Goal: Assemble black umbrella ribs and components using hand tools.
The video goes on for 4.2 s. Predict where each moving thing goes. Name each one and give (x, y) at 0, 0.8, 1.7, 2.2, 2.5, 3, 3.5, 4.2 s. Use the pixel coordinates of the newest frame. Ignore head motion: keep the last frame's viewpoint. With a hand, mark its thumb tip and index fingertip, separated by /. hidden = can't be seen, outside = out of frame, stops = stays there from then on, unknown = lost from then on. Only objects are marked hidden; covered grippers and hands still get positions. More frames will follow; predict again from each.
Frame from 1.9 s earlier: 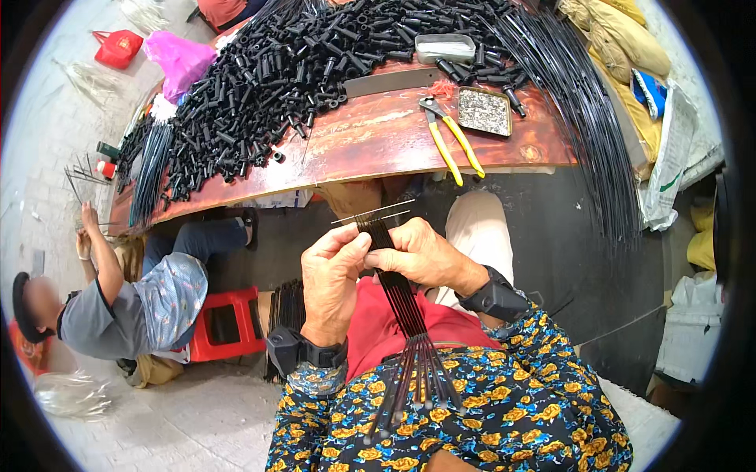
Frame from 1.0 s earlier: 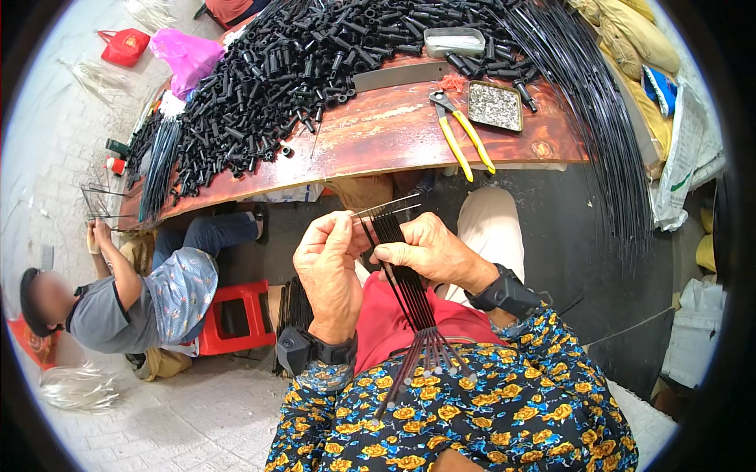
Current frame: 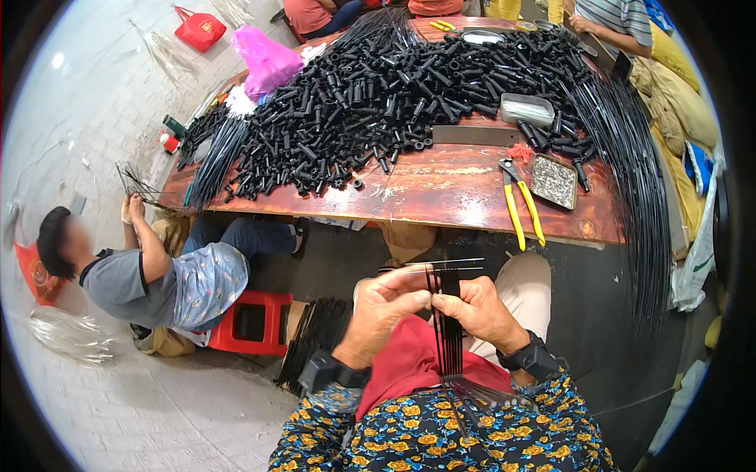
bundle of black umbrella ribs: (449, 336) (456, 320) (455, 325) (454, 327) (457, 330) (456, 333) (450, 338) (449, 336)
black plastic runner sleeve: hidden hidden hidden hidden hidden (405, 207) (417, 249) (410, 248)
black plastic top cap: hidden hidden hidden (337, 149) (351, 173) (380, 221) (393, 267) (393, 261)
left hand: (426, 291)/(430, 270) (338, 111)/(348, 96) (348, 120)/(355, 107) (358, 141)/(355, 146) (376, 168)/(382, 159) (405, 211)/(406, 196) (408, 253)/(414, 233) (402, 248)/(406, 229)
right hand: (436, 299)/(434, 313) (448, 286)/(443, 296) (446, 290)/(441, 301) (444, 292)/(438, 300) (446, 294)/(442, 309) (444, 293)/(444, 309) (435, 296)/(434, 310) (434, 297)/(436, 313)

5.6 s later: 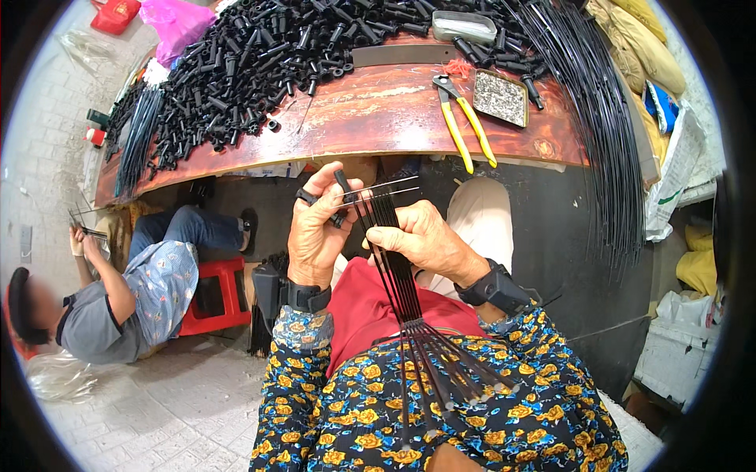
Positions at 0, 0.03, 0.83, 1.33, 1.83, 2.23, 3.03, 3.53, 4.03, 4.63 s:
black plastic runner sleeve: (344, 183) (344, 183) (352, 179) (341, 182) (338, 183) (336, 192) (338, 192) (340, 192) (352, 191) (360, 180)
black plastic top cap: (319, 206) (319, 206) (320, 221) (319, 215) (318, 221) (315, 227) (313, 220) (312, 221) (320, 221) (327, 229)
left hand: (336, 191)/(336, 166) (335, 190)/(336, 166) (346, 214)/(344, 165) (343, 192)/(344, 182) (338, 195)/(338, 183) (331, 203)/(334, 188) (330, 203)/(331, 174) (326, 205)/(320, 164) (345, 200)/(337, 168) (340, 209)/(341, 181)
right hand: (373, 233)/(380, 253) (373, 234)/(379, 254) (373, 225)/(379, 248) (368, 234)/(380, 248) (361, 226)/(377, 240) (364, 229)/(373, 242) (363, 236)/(379, 242) (366, 219)/(373, 235) (361, 228)/(353, 187) (367, 218)/(357, 183)

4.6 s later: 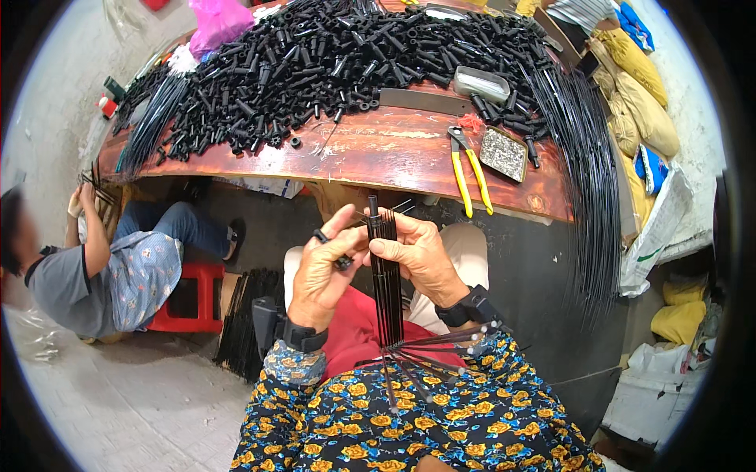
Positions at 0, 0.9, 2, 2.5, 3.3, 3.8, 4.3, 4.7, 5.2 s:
bundle of black umbrella ribs: (387, 295) (389, 297) (390, 295) (393, 293) (393, 294) (398, 294) (409, 292) (398, 294) (415, 296)
black plastic top cap: (332, 248) (355, 176) (371, 186) (377, 190) (370, 194) (368, 192) (369, 201) (361, 193) (368, 183)
left hand: (350, 231)/(351, 207) (356, 173)/(365, 162) (374, 194)/(381, 173) (378, 207)/(378, 151) (376, 234)/(384, 181) (374, 230)/(376, 176) (369, 256)/(368, 186) (366, 246)/(350, 170) (428, 346)/(411, 249)
right hand: (375, 242)/(369, 210) (376, 249)/(366, 235) (382, 243)/(373, 231) (386, 245)/(374, 229) (378, 249)/(369, 235) (379, 248)/(369, 234) (386, 259)/(364, 227) (377, 256)/(362, 235) (374, 242)/(361, 216)

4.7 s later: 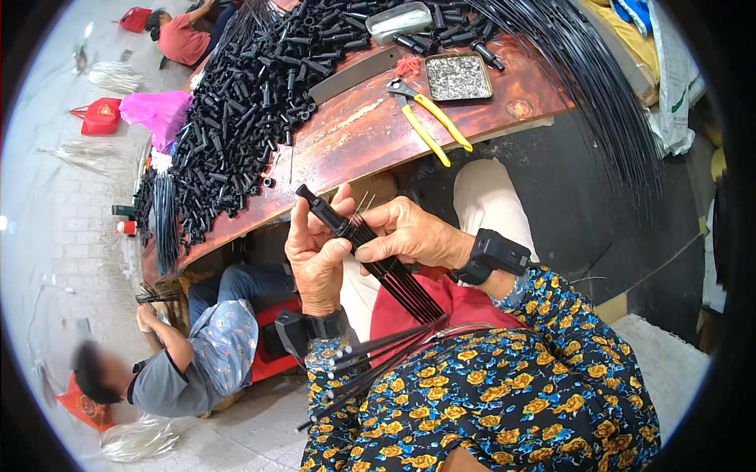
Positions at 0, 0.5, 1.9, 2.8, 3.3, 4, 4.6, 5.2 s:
bundle of black umbrella ribs: (402, 283) (405, 286) (371, 269) (364, 277) (363, 275) (359, 273) (352, 294) (351, 300)
black plastic top cap: (321, 209) (325, 195) (300, 202) (296, 207) (291, 208) (289, 208) (273, 233) (275, 246)
left hand: (352, 252)/(299, 196) (415, 342)/(358, 254) (317, 225)/(312, 215) (305, 234)/(316, 223) (300, 225)/(308, 218) (298, 227)/(310, 222) (277, 257)/(302, 237) (270, 269)/(298, 241)
right hand: (363, 257)/(346, 243) (356, 246)/(338, 226) (339, 242)/(365, 250) (338, 243)/(352, 257) (333, 241)/(348, 254) (331, 245)/(349, 248) (317, 274)/(331, 265) (320, 286)/(343, 283)

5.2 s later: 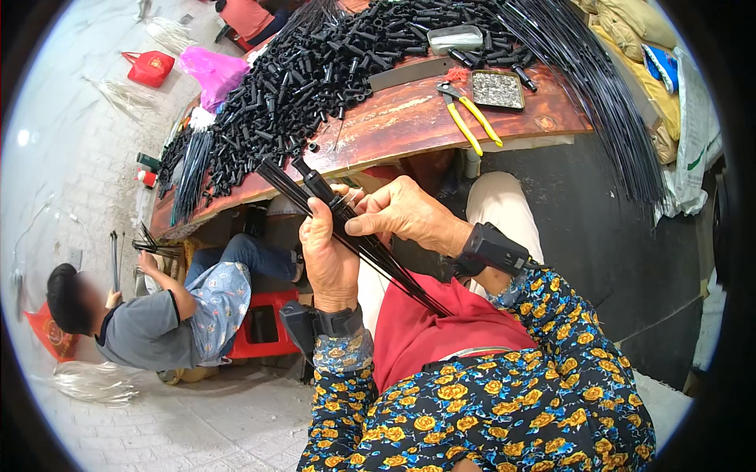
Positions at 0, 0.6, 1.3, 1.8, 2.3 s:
bundle of black umbrella ribs: (373, 251) (376, 239) (378, 238) (380, 238) (389, 243)
black plastic top cap: (315, 183) (323, 178) (327, 174) (329, 179) (340, 176)
left hand: (304, 204)/(335, 189) (311, 197)/(346, 182) (314, 192)/(344, 181) (315, 196)/(351, 181) (325, 190)/(366, 178)
right hand: (349, 226)/(369, 235) (354, 214)/(371, 213) (354, 216)/(369, 219) (359, 214)/(376, 213) (367, 215)/(367, 192)

